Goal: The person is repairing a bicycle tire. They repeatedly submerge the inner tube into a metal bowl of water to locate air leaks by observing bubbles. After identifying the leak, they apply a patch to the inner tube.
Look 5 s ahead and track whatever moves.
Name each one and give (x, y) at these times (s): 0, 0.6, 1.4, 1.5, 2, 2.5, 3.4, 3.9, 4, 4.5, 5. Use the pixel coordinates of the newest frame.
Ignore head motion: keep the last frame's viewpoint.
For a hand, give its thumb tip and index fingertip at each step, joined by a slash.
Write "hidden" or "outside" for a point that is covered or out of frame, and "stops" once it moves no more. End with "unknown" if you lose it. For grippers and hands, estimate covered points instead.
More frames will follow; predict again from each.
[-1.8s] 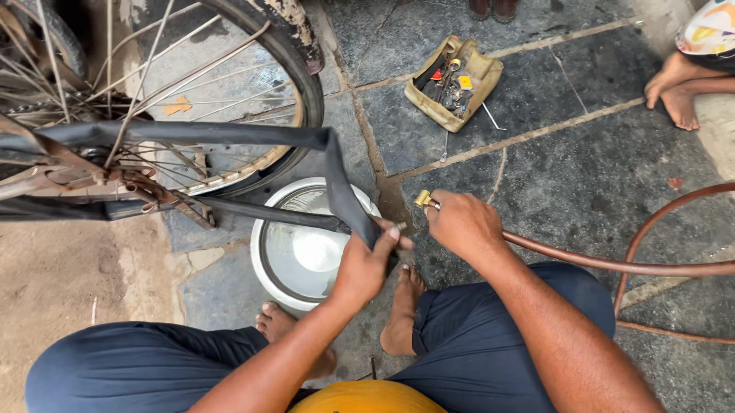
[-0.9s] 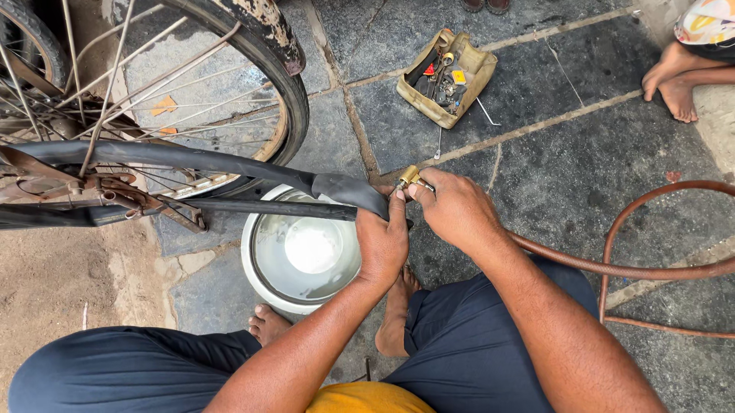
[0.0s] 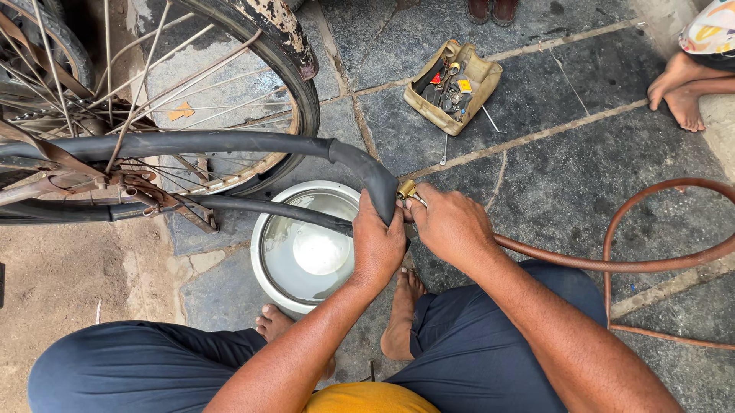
black rubber inner tube: (350, 156) (353, 130) (356, 126) (356, 126) (352, 125) (353, 124) (355, 120) (358, 115) (360, 115) (366, 110) (363, 109)
reddish-brown air hose with brass nozzle: (649, 266) (594, 261) (594, 260) (586, 259) (585, 256) (677, 271) (667, 270) (667, 271) (667, 271) (600, 268) (587, 263)
left hand: (398, 202)/(389, 195) (405, 202)/(391, 192) (406, 206)/(389, 197) (409, 206)/(390, 197) (409, 204)/(388, 195) (405, 198)/(395, 189) (408, 195)/(396, 189) (414, 201)/(398, 188) (416, 200)/(399, 189) (422, 199)/(402, 190) (424, 201)/(404, 191)
right hand: (412, 203)/(422, 202) (414, 194)/(422, 192) (415, 204)/(422, 203) (416, 202)/(423, 200) (417, 197)/(426, 193) (416, 193)/(423, 187) (417, 194)/(424, 197) (419, 196)/(426, 196) (421, 197)/(428, 197) (427, 197)/(434, 193) (432, 196)/(440, 197)

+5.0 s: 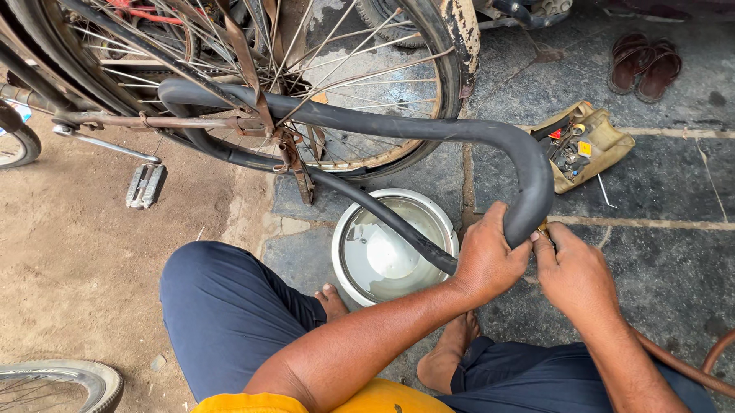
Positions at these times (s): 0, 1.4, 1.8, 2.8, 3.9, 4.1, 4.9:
black rubber inner tube: (501, 135) (554, 122) (531, 145) (472, 122) (428, 111) (422, 105) (403, 91)
reddish-brown air hose with brass nozzle: (689, 372) (667, 225) stops
left hand: (531, 235)/(512, 221) (498, 255)/(485, 231) (227, 132)/(239, 137) (185, 98)/(243, 97) (181, 93)/(207, 108) (223, 124)/(181, 107) (152, 71)/(127, 59)
right hand: (536, 236)/(542, 241) (541, 239)/(547, 228) (498, 238)/(505, 261) (349, 128)/(344, 116) (293, 62)/(293, 33) (274, 35)/(271, 9) (293, 23)/outside

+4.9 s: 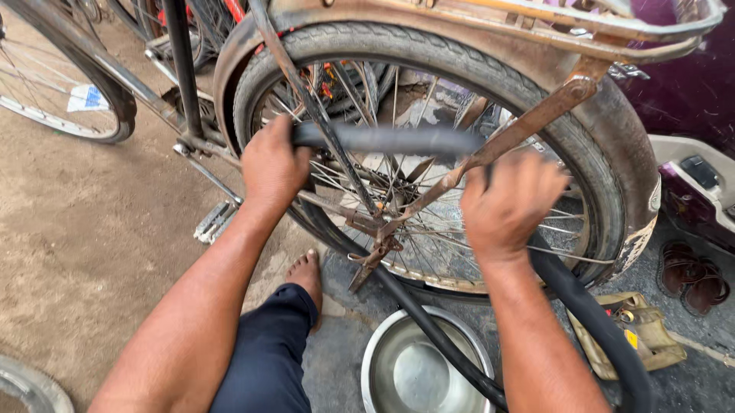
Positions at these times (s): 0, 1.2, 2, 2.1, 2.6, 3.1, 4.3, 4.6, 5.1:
black rubber inner tube: (551, 270) (592, 311) (623, 352) (628, 370) outside outside outside outside (575, 378)
left hand: (305, 145)/(291, 129) (301, 211)/(280, 207) (321, 222)/(311, 233) (339, 255)/(328, 263) (407, 336)/(410, 320) (403, 323)/(409, 298) (412, 362)/(437, 360) (401, 389)/(437, 409) (355, 396)/(379, 394)
right hand: (465, 169)/(488, 157) outside/(521, 411) outside outside outside outside outside outside outside/(499, 408)

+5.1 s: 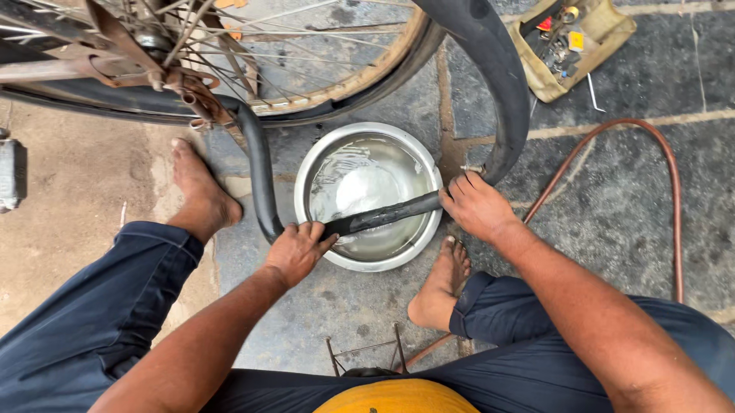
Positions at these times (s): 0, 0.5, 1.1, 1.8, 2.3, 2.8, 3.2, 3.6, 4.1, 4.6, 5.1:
black rubber inner tube: (511, 120) (499, 122) (475, 114) (462, 116) (464, 110) (466, 99) (428, 167) (427, 161) (421, 161) stops
left hand: (311, 249)/(335, 234) (318, 256)/(338, 228) (313, 267)/(329, 233) (330, 262)/(345, 226) (346, 239)/(356, 214) (332, 256)/(348, 223) (336, 254)/(348, 221) (334, 255)/(347, 222) (342, 255)/(341, 227) (338, 262)/(340, 232) (341, 260)/(338, 234)
right hand: (454, 207)/(444, 188) (449, 209)/(438, 192) (431, 204)/(420, 190) (422, 203)/(415, 190) (422, 202)/(415, 189) (424, 196)/(415, 184) (448, 149)/(433, 121) (447, 113)/(439, 92) (442, 118)/(440, 104) stops

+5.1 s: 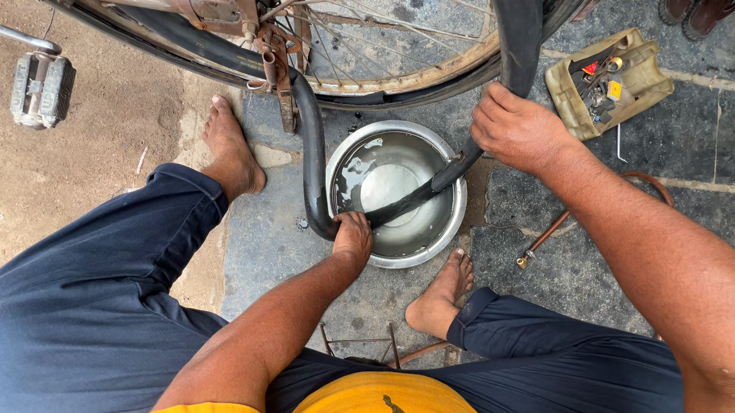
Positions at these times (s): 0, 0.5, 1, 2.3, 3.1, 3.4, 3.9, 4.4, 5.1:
black rubber inner tube: (455, 170) (452, 171) (451, 171) (488, 176) (437, 156) (430, 158) (427, 159) (424, 161) (402, 219)
left hand: (351, 250)/(353, 224) (350, 253)/(355, 226) (349, 254)/(357, 225) (320, 265)/(341, 231) (386, 264)/(387, 237) (375, 256)/(371, 219) (374, 257)/(370, 217) (371, 258)/(363, 217) (336, 249)/(360, 222)
right hand: (489, 130)/(490, 119) (488, 130)/(486, 115) (490, 130)/(488, 118) (432, 196)/(423, 189) (431, 156)/(442, 144) (426, 161)/(437, 143) (433, 163)/(434, 141) (429, 167)/(431, 145) (424, 197)/(414, 180)

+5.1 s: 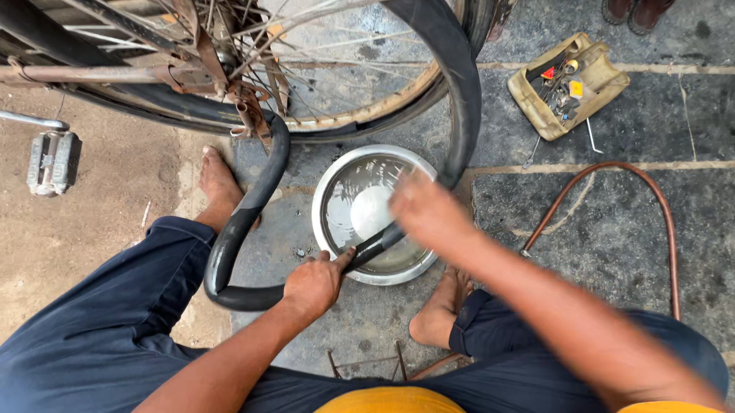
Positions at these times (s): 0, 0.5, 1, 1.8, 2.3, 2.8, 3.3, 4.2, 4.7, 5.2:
black rubber inner tube: (390, 235) (409, 188) (408, 198) (394, 191) (392, 195) (386, 202) (386, 202) (476, 106) (444, 59) (423, 58)
left hand: (332, 272)/(352, 243) (350, 272)/(358, 244) (339, 281)/(359, 253) (353, 265)/(354, 254) (352, 265)/(353, 258) (349, 277)/(351, 274) (352, 280)/(351, 277) (446, 348)/(453, 300) (131, 76)/(55, 66) (72, 39)/(24, 39)
right hand: (404, 210)/(393, 196) (421, 139)/(423, 126) (421, 170)/(421, 158) (398, 164)/(402, 152) (401, 168)/(401, 155) (384, 173)/(383, 162) (387, 170)/(383, 157) (461, 347)/(437, 301) (492, 230)/(494, 226) (448, 212)/(462, 197)

